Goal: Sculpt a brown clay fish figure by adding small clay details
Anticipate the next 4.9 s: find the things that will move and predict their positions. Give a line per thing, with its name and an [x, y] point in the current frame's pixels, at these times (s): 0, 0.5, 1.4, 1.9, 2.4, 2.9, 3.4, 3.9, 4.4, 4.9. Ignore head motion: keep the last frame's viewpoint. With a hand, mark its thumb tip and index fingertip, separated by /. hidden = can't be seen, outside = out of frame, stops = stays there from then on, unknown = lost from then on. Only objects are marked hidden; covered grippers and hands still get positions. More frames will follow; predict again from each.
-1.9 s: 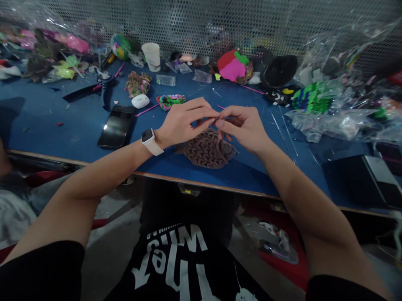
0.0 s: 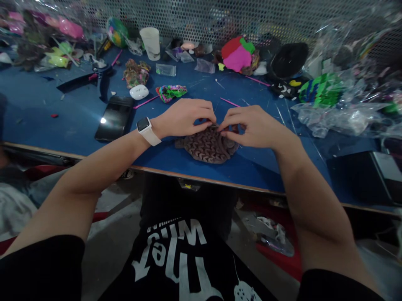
small brown clay strip: [217, 128] [217, 131] [215, 130] [214, 130] [215, 129] [217, 122] [218, 118] [217, 123] [217, 123] [217, 128]
left hand: [209, 123]/[213, 125] [209, 123]/[213, 126] [208, 122]/[212, 125] [208, 122]/[211, 124] [207, 122]/[210, 125] [219, 128]/[213, 126] [224, 121]/[214, 124] [225, 122]/[211, 126] [224, 126]/[211, 130] [218, 121]/[211, 128]
right hand: [224, 133]/[217, 136] [225, 135]/[219, 140] [219, 135]/[218, 133] [219, 136]/[217, 134] [216, 133]/[217, 131] [212, 125]/[221, 119] [213, 121]/[221, 116] [218, 122]/[217, 117] [214, 126]/[212, 124] [219, 132]/[218, 134]

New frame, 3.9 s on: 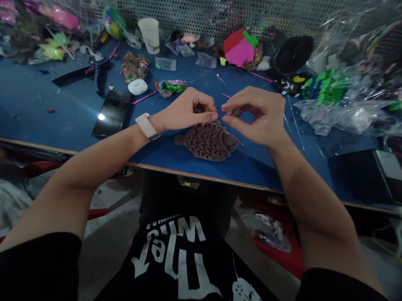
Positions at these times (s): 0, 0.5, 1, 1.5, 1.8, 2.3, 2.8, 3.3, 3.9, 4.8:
dark brown clay lump: hidden hidden hidden hidden hidden [181, 104] [182, 105] [183, 105] [210, 111] [205, 102]
small brown clay strip: [218, 119] [218, 119] [218, 124] [217, 126] [217, 125] [219, 129] [220, 127] hidden hidden hidden
left hand: [226, 118]/[212, 122] [226, 122]/[212, 127] [220, 117]/[211, 125] [218, 119]/[213, 125] [218, 119]/[212, 124] [209, 134]/[216, 137] [210, 129]/[210, 131] [180, 105]/[182, 105] [209, 117]/[212, 112] [206, 109]/[208, 107]
right hand: [219, 118]/[218, 113] [215, 122]/[213, 121] [220, 129]/[219, 131] [219, 131]/[217, 133] [219, 130]/[216, 132] [226, 129]/[220, 133] [226, 129]/[221, 134] [225, 126]/[219, 131] [217, 113]/[212, 109] [233, 94]/[231, 99]

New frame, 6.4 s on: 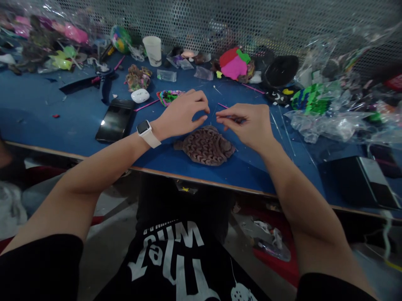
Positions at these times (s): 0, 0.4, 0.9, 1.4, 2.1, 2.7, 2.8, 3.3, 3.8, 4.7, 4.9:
left hand: [206, 116]/[208, 115] [210, 115]/[216, 118] [215, 124]/[218, 123] [216, 122]/[220, 120] [215, 125]/[221, 119] [216, 121]/[215, 123] [216, 120]/[216, 122] [215, 116]/[217, 117] stops
right hand: [217, 119]/[215, 120] [211, 128]/[227, 113] [216, 126]/[219, 109] [213, 132]/[216, 113] [211, 125]/[230, 116] [215, 122]/[229, 116] [214, 124]/[230, 117] [212, 126]/[221, 120] stops

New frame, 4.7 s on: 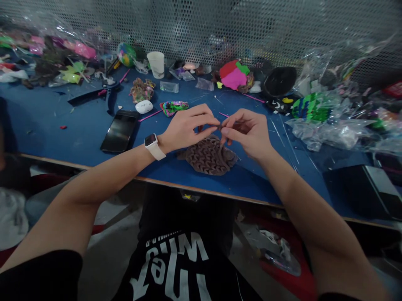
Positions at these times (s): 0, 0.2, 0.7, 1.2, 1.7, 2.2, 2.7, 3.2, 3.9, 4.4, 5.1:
dark brown clay lump: hidden hidden hidden hidden hidden hidden hidden hidden hidden [189, 113] [211, 125]
small brown clay strip: [220, 127] [220, 126] [220, 126] [217, 139] [215, 149] [214, 150] [215, 146] [217, 151] hidden hidden hidden
left hand: [217, 127]/[218, 126] [216, 128]/[219, 126] [219, 131]/[217, 127] [215, 125]/[215, 126] [216, 126]/[214, 129] [217, 126]/[213, 130] [216, 125]/[212, 130] [216, 124]/[211, 130] [191, 118]/[199, 115] [185, 118]/[188, 117] [221, 132]/[217, 130]
right hand: [218, 134]/[227, 129] [217, 135]/[225, 129] [217, 130]/[221, 127] [221, 139]/[214, 142] [220, 146]/[214, 153] [222, 148]/[213, 154] [225, 146]/[215, 150] [225, 150]/[216, 158] [224, 150]/[210, 146] [220, 140]/[213, 140] [218, 130]/[215, 130]

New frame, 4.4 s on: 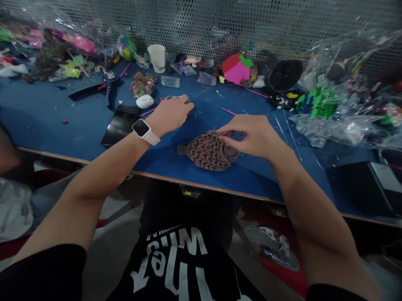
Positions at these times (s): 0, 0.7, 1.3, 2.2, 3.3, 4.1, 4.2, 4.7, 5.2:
dark brown clay lump: [190, 109] [212, 120] [202, 119] [190, 112] hidden hidden hidden hidden hidden
small brown clay strip: hidden hidden [262, 92] [234, 109] [217, 126] [219, 122] stops
left hand: [185, 114]/[188, 113] [222, 128]/[218, 126] [202, 123]/[204, 121] [184, 113]/[191, 114] [217, 126]/[214, 127] [219, 128]/[217, 126] [219, 127]/[215, 127] [218, 126]/[218, 125] [219, 124]/[220, 122]
right hand: [220, 135]/[214, 136] [219, 125]/[216, 125] [262, 92]/[256, 89] [234, 108]/[231, 110] [214, 132]/[216, 109] [215, 124]/[218, 112] [215, 124]/[218, 112] [217, 125]/[219, 112] [218, 125]/[220, 115]

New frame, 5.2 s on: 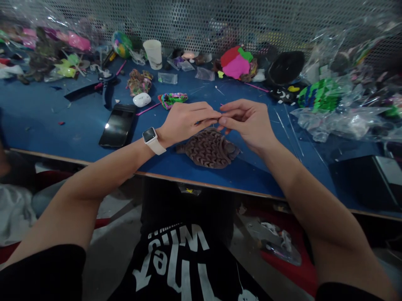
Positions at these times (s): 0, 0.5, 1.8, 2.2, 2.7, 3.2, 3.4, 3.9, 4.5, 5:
small brown clay strip: [220, 118] [219, 118] [221, 115] [220, 139] [217, 148] stops
left hand: [218, 121]/[219, 119] [217, 117]/[222, 115] [219, 123]/[221, 116] [218, 116]/[218, 113] [220, 114]/[211, 116] [220, 114]/[209, 118] [219, 112]/[209, 117] [219, 112]/[210, 119] [217, 114]/[209, 119] [214, 117]/[209, 120]
right hand: [217, 121]/[219, 112] [216, 122]/[219, 120] [215, 119]/[219, 121] [222, 140]/[219, 144] [222, 148]/[217, 154] [223, 148]/[221, 156] [222, 150]/[220, 157] [220, 149]/[219, 156] [224, 148]/[220, 154] [223, 148]/[221, 155]

